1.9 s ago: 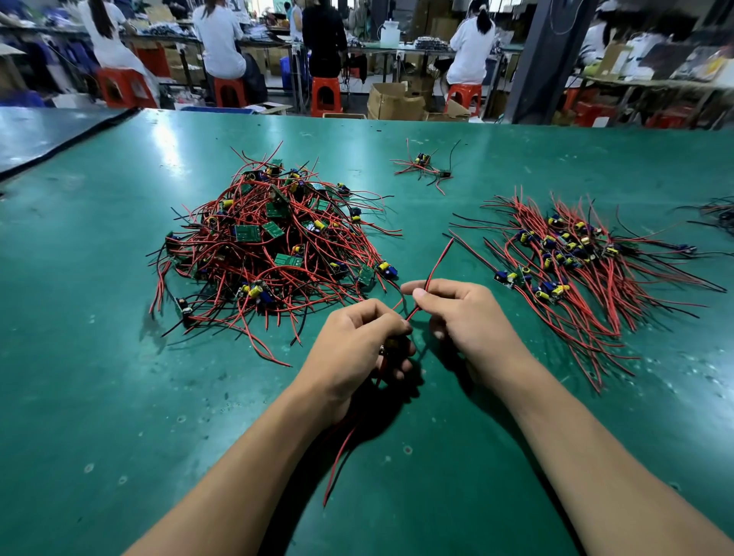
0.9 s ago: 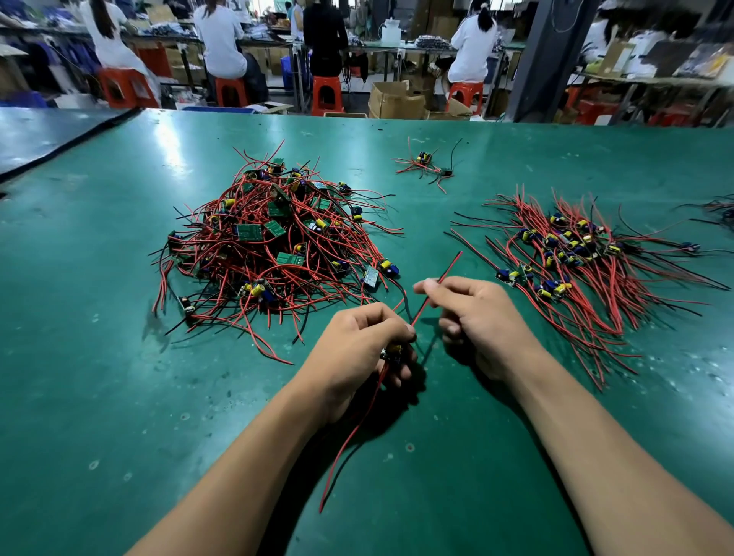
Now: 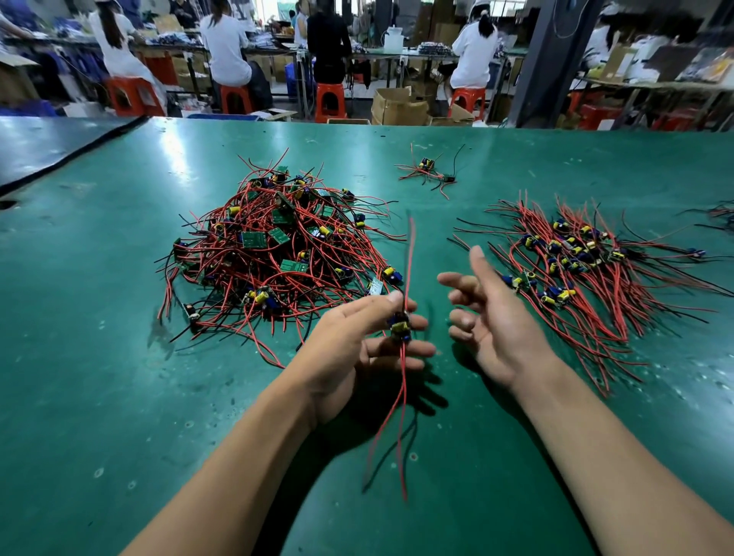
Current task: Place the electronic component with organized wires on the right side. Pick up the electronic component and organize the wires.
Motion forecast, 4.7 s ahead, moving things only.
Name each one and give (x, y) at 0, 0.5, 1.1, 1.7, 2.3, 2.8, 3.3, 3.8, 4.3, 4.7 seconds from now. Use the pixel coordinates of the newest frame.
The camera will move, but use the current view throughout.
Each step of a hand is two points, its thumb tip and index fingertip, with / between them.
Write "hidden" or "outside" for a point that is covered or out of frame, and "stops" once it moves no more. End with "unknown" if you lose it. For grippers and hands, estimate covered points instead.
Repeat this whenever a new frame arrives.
circuit board with red wires: (399, 328) (408, 295) (463, 296) (513, 297) stops
circuit board with red wires: (392, 275) (392, 275) (392, 275) (394, 278) (385, 299) (384, 299) (392, 304) (404, 309) (401, 334) (404, 357)
left hand: (402, 300)/(414, 306) (386, 296)/(395, 282) (423, 340)/(420, 313) (427, 350)/(429, 333) (439, 378)/(441, 383) (393, 318)/(396, 327) (427, 353)/(431, 347) (395, 305)/(407, 316) (398, 314)/(401, 312) (412, 337)/(411, 339)
right hand: (466, 253)/(436, 281) (405, 305)/(407, 290) (424, 314)/(423, 300) (445, 306)/(434, 286) (401, 322)/(395, 310) (411, 307)/(400, 301) (392, 305)/(389, 306) (410, 316)/(409, 304) (399, 308)/(397, 315) (402, 312)/(401, 315)

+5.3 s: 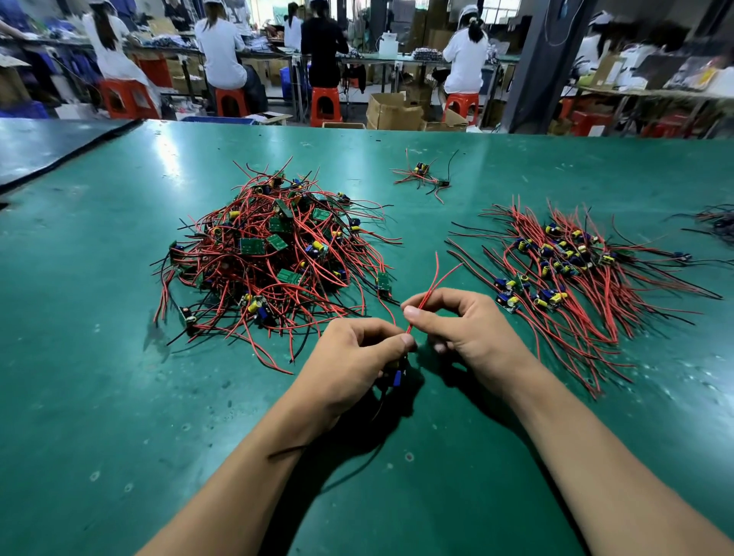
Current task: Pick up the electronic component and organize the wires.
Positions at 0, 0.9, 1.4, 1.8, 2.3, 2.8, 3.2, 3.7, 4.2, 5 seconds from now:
circuit board with red wires: (396, 371) (395, 370) (399, 381) (403, 385) (388, 306) (396, 285) (399, 336) (410, 366) (411, 370) (402, 359)
left hand: (410, 338)/(412, 351) (405, 335)/(413, 343) (418, 344)/(420, 357) (425, 348)/(421, 365) (372, 288)/(370, 295) (377, 297)/(373, 288) (402, 308)/(416, 337) (420, 338)/(422, 342) (421, 346)/(424, 355) (408, 332)/(413, 347)
right hand: (404, 311)/(407, 311) (393, 317)/(385, 326) (447, 274)/(440, 295) (465, 271)/(468, 291) (386, 324)/(390, 315) (410, 286)/(399, 317) (398, 320)/(414, 343) (402, 305)/(399, 324) (423, 290)/(417, 308) (401, 298)/(385, 317)

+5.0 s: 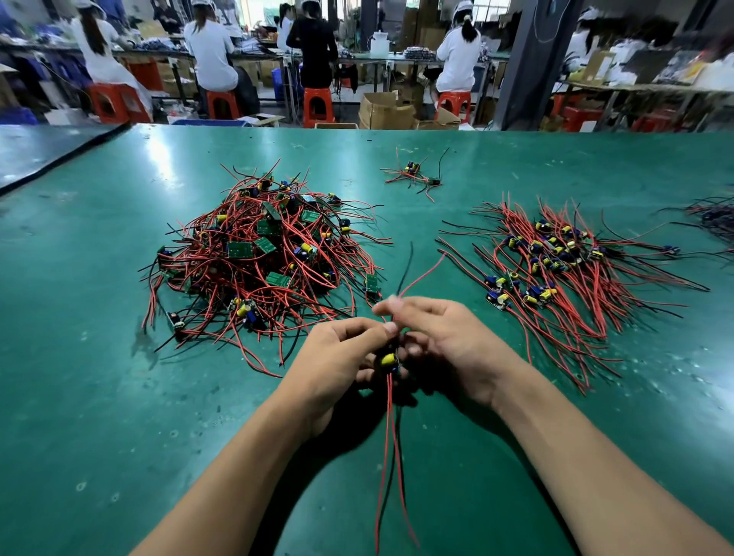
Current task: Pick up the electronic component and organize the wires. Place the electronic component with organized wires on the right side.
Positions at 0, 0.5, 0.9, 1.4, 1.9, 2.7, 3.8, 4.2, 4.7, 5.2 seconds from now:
circuit board with red wires: (388, 359) (399, 389) (397, 368) (468, 289) (484, 300) stops
circuit board with red wires: (372, 283) (372, 283) (372, 283) (372, 283) (372, 283) (372, 309) (390, 362) (389, 369) (389, 356) (402, 374)
left hand: (397, 331)/(402, 346) (418, 365)/(418, 379) (403, 328)/(409, 347) (389, 315)/(396, 304) (401, 361)/(411, 347) (388, 312)/(390, 320) (402, 341)/(412, 358) (401, 349)/(411, 364) (396, 333)/(408, 348) (412, 352)/(422, 365)
right hand: (389, 298)/(374, 317) (429, 278)/(420, 297) (442, 260)/(428, 289) (448, 292)/(467, 270) (396, 322)/(409, 308) (395, 352)/(397, 365) (411, 293)/(405, 309) (504, 257)/(484, 269) (385, 313)/(380, 327) (421, 281)/(413, 294)

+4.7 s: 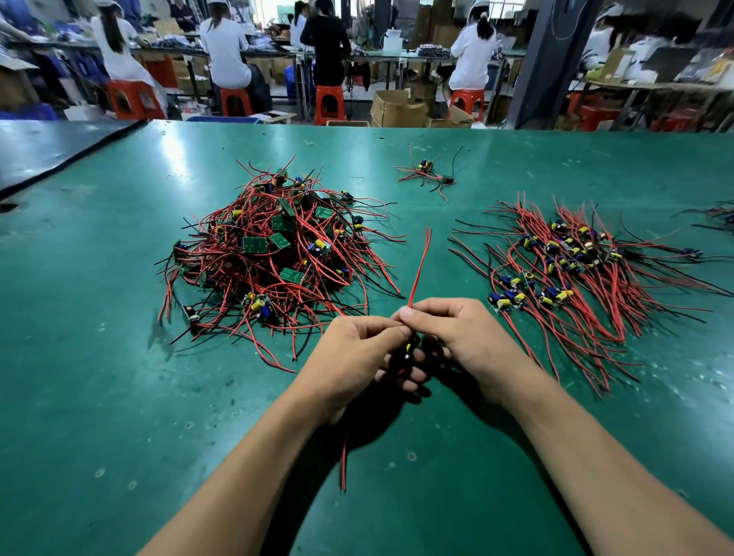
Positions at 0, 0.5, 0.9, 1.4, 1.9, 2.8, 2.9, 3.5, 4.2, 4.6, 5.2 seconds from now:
circuit board with red wires: (403, 355) (415, 373) (418, 377) (404, 355) (413, 307) (478, 303) (487, 303) stops
circuit board with red wires: (318, 246) (318, 246) (318, 246) (318, 246) (318, 246) (318, 246) (318, 246) (385, 300) (394, 299) (418, 262) (439, 325)
circuit board with red wires: (262, 308) (262, 308) (262, 308) (262, 308) (262, 308) (262, 308) (262, 308) (327, 357) hidden hidden (316, 342)
left hand: (409, 332)/(420, 347) (425, 351)/(435, 365) (430, 358)/(441, 371) (407, 314)/(425, 335) (363, 275)/(411, 292) (373, 323)/(361, 340) (373, 321)/(360, 336) (455, 340)/(447, 365) (399, 308)/(406, 322) (382, 298)/(393, 318) (426, 318)/(434, 314)
right hand: (398, 311)/(393, 326) (434, 280)/(426, 293) (459, 266)/(462, 281) (478, 250)/(441, 276) (397, 315)/(402, 292) (424, 313)/(430, 316) (413, 319)/(418, 322) (398, 349)/(383, 314) (400, 337)/(393, 325) (468, 257)/(454, 253) (435, 270)/(426, 289)

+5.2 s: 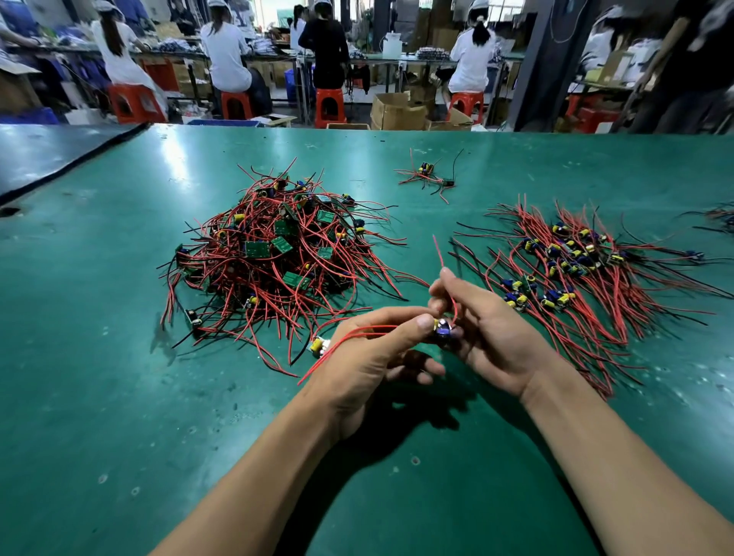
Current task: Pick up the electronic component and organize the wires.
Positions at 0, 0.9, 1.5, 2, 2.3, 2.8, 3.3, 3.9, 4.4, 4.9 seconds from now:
circuit board with red wires: (443, 328) (427, 335) (421, 359) (412, 355) (417, 362) (407, 365) (409, 371) (405, 364) (408, 370) (410, 373)
left hand: (430, 321)/(437, 317) (420, 337)/(398, 330) (419, 339)/(430, 346) (415, 335)/(422, 342) (423, 342)/(429, 350) (410, 337)/(418, 351) (418, 344)/(424, 352) (411, 339)/(417, 348) (417, 343)/(423, 351) (421, 347)/(425, 357)
right hand: (438, 273)/(429, 292) (413, 308)/(414, 305) (405, 311)/(411, 313) (409, 311)/(412, 309) (441, 279)/(449, 290) (398, 319)/(394, 329) (452, 275)/(444, 292) (446, 273)/(435, 295) (437, 286)/(427, 298) (473, 275)/(470, 280)

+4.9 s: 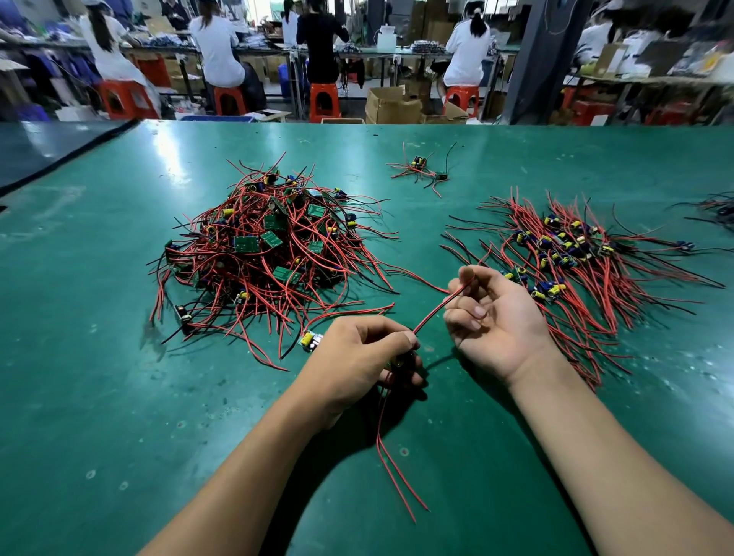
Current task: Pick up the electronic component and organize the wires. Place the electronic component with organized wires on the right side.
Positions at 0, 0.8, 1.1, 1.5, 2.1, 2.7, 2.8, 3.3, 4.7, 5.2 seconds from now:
circuit board with red wires: (399, 367) (356, 272) (383, 273) (399, 348) (396, 363) (383, 352) (385, 351) (382, 354) (376, 338) (390, 314)
left hand: (410, 340)/(414, 351) (351, 275)/(353, 257) (380, 300)/(374, 268) (408, 323)/(410, 324) (416, 324)/(429, 337) (406, 320)/(418, 332) (407, 320)/(417, 334) (404, 325)/(415, 334) (342, 270)/(390, 298) (338, 262)/(378, 265)
right hand: (463, 268)/(459, 273) (380, 298)/(377, 317) (419, 270)/(406, 293) (399, 305)/(407, 324) (392, 304)/(376, 307) (397, 296)/(386, 304) (400, 290)/(395, 295) (414, 282)/(415, 289) (444, 257)/(420, 288) (376, 320)/(388, 290)

